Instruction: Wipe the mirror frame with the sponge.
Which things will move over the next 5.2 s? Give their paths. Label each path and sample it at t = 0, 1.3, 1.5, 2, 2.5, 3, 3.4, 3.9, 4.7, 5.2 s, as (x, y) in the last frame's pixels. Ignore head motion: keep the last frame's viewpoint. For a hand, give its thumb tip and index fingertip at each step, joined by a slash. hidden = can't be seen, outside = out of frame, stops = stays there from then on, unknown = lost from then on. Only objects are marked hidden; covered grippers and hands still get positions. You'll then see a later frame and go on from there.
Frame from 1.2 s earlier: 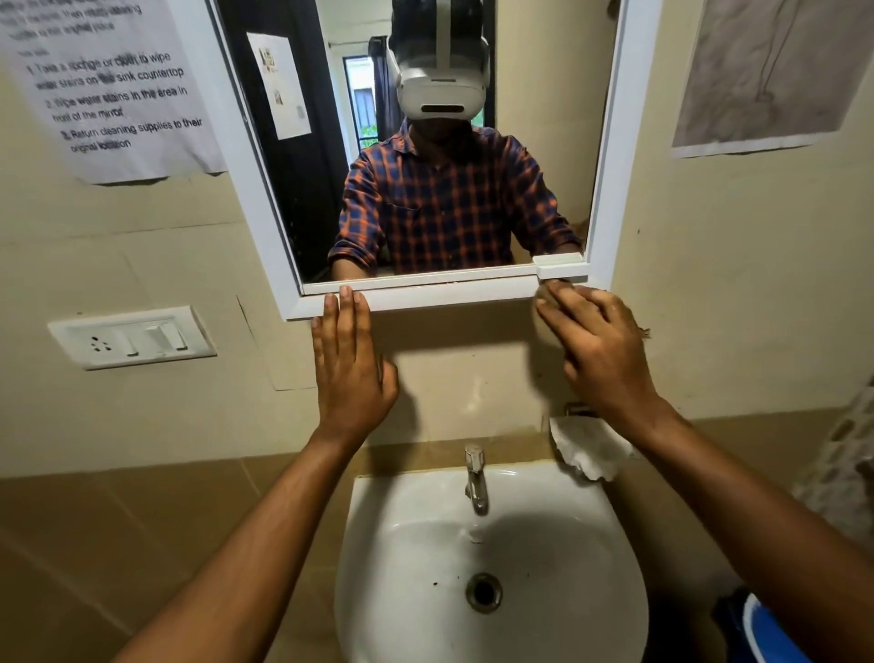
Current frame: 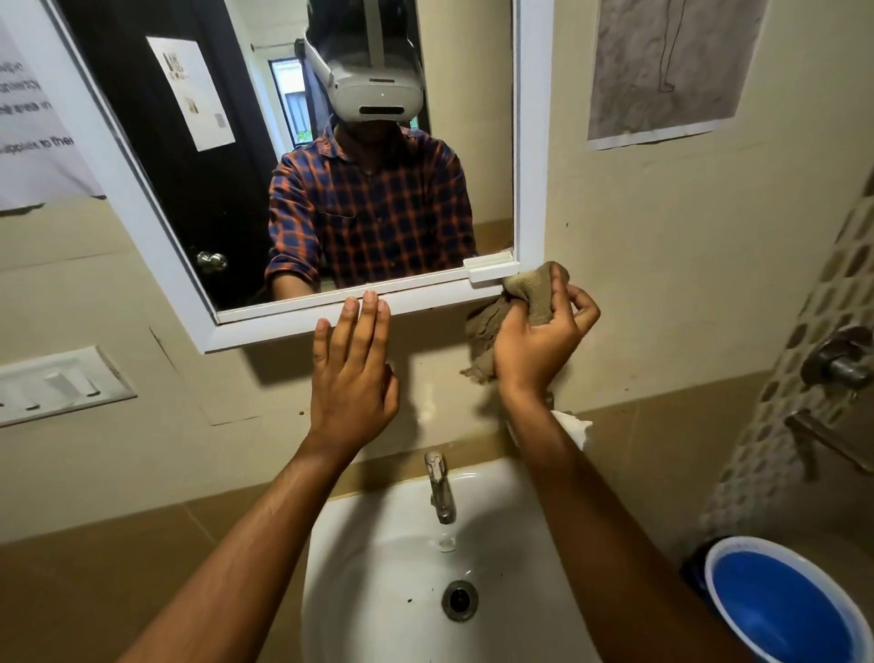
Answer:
brown cleaning cloth: (516, 312) (394, 356) (342, 322) (295, 337) (224, 344) (325, 380) (369, 347) (360, 361) (278, 336) (245, 376)
left hand: (382, 366)/(375, 302) (233, 361)/(182, 340) (220, 343)/(191, 329) (183, 341)/(212, 343) (128, 334)/(191, 330) (153, 338)/(196, 335) (261, 336)/(195, 329) (258, 337)/(192, 327) (214, 383)/(194, 331) (215, 390)/(176, 338)
right hand: (516, 304)/(553, 268) (420, 357)/(389, 357) (371, 330)/(335, 323) (330, 338)/(286, 335) (264, 353)/(209, 331) (365, 387)/(311, 380) (399, 360)/(353, 356) (396, 372)/(348, 358) (310, 345)/(263, 326) (274, 373)/(216, 372)

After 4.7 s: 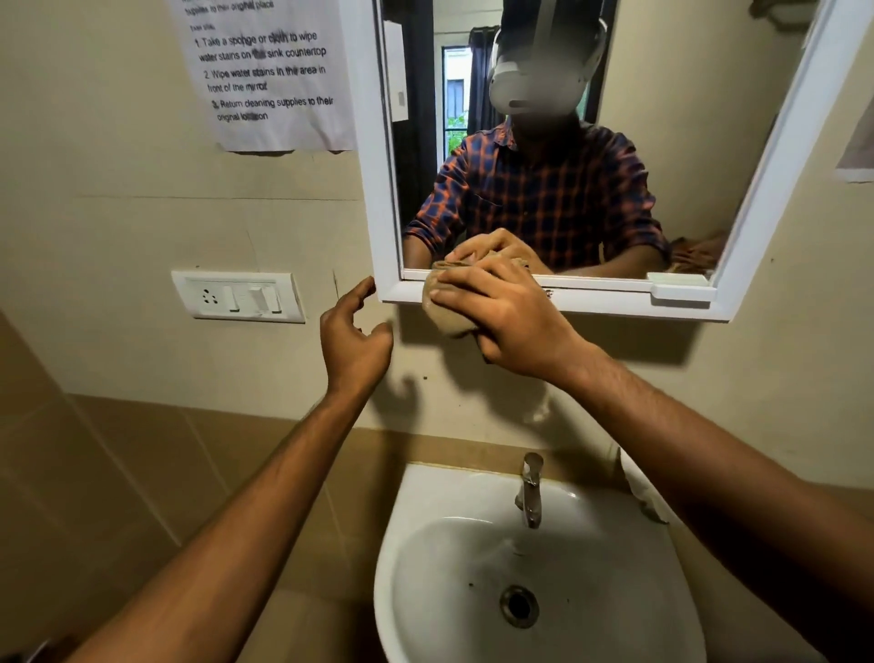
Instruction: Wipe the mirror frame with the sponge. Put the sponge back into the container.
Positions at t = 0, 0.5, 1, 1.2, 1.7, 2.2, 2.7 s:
brown cleaning cloth: (451, 302) (409, 330) (594, 343) (628, 346) (452, 651) outside outside
left hand: (382, 329)/(377, 280) (378, 335)/(361, 282) (402, 327)/(372, 279) (392, 352)/(370, 305) outside outside outside
right hand: (475, 318)/(441, 290) (433, 334)/(388, 320) (630, 349)/(578, 334) (657, 365)/(617, 338) (451, 633)/(430, 639) outside outside

